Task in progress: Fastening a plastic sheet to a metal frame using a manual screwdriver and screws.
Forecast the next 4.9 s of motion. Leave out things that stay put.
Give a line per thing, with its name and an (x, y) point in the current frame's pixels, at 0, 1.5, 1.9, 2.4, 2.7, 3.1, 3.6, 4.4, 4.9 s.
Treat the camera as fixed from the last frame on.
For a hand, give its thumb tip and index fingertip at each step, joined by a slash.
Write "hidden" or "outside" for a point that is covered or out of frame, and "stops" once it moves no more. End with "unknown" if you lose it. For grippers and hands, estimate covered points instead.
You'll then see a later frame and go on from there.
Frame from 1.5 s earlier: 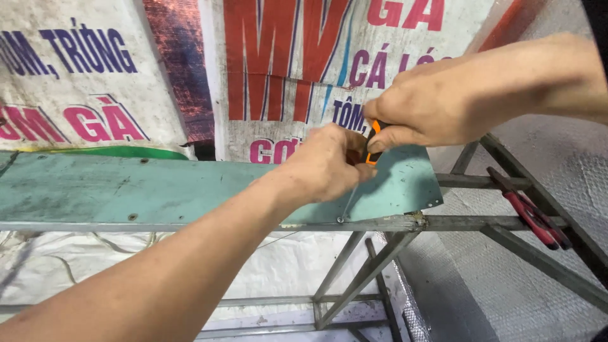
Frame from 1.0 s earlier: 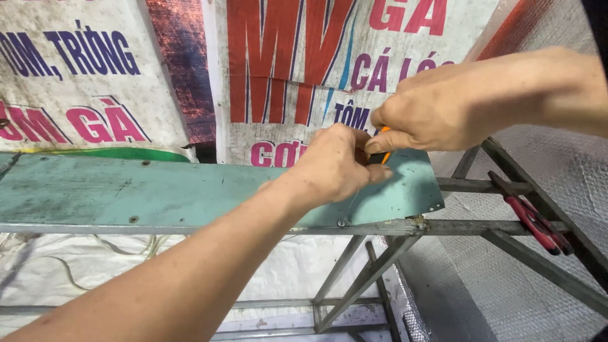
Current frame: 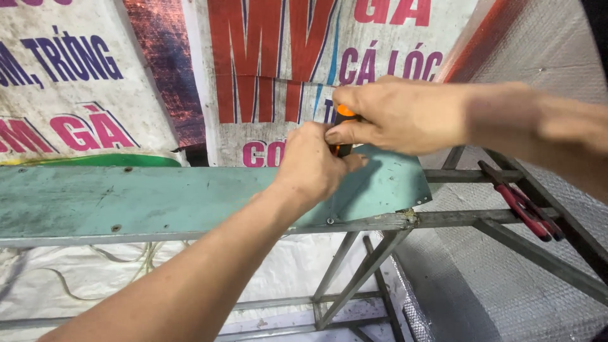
orange and black screwdriver: (341, 147) (363, 157) (347, 159) (354, 166) (359, 165) (393, 146) (394, 171) (398, 176) (393, 180)
left hand: (364, 161)/(347, 158) (361, 175)/(360, 176) (349, 170)/(344, 180) (353, 178)/(353, 186) (355, 179)/(354, 183) (329, 187)/(325, 177) (291, 231)/(290, 214) (291, 278)/(288, 227) (294, 280)/(288, 225)
right hand: (330, 137)/(353, 121) (355, 135)/(377, 125) (355, 138)/(338, 113) (364, 157)/(350, 125) (369, 162)/(368, 140) (395, 123)/(392, 115) (408, 149)/(393, 141) (414, 157)/(396, 152) (410, 166)/(394, 159)

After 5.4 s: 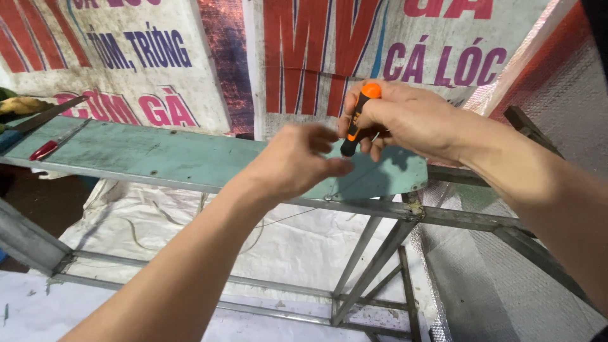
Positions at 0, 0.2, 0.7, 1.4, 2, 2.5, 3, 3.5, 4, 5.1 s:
orange and black screwdriver: (351, 141) (359, 139) (355, 140) (342, 133) (344, 131) (336, 133) (345, 127) (342, 125) (353, 131) (327, 133)
left hand: (346, 168)/(329, 145) (364, 163)/(353, 150) (357, 156)/(354, 156) (354, 140)/(345, 139) (353, 143)/(350, 140) (340, 144)/(339, 150) (354, 139)/(347, 139) (346, 135)/(342, 142) (363, 144)/(350, 147) (326, 154)/(336, 159)
right hand: (357, 125)/(346, 118) (354, 131)/(348, 123) (337, 127)/(369, 96) (326, 109)/(346, 97) (330, 103)/(352, 92) (331, 110)/(333, 98) (337, 102)/(363, 97) (347, 106)/(330, 96) (341, 112)/(369, 106) (314, 117)/(322, 107)

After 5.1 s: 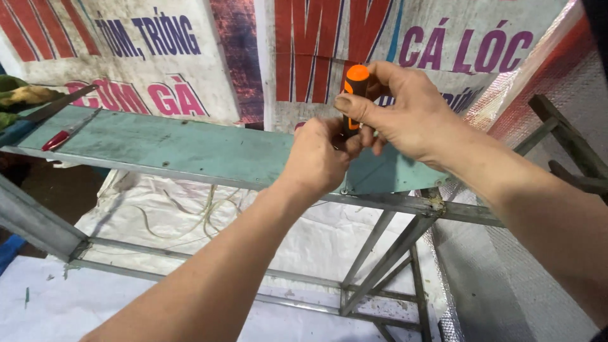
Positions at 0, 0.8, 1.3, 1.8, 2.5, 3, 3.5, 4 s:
orange and black screwdriver: (351, 123) (365, 119) (369, 119) (369, 123) (361, 118) (364, 120) stops
left hand: (348, 146)/(358, 151) (369, 141)/(370, 146) (375, 137)/(378, 140) (373, 145)/(371, 149) (365, 138)/(359, 142) (367, 138)/(364, 146) (372, 143)/(373, 146) (368, 138)/(371, 140)
right hand: (338, 106)/(346, 96) (349, 87)/(373, 85) (371, 90)/(352, 85) (356, 85)/(383, 88) (349, 91)/(354, 86) (362, 93)/(356, 91) (360, 95)/(376, 93) (352, 97)/(378, 89)

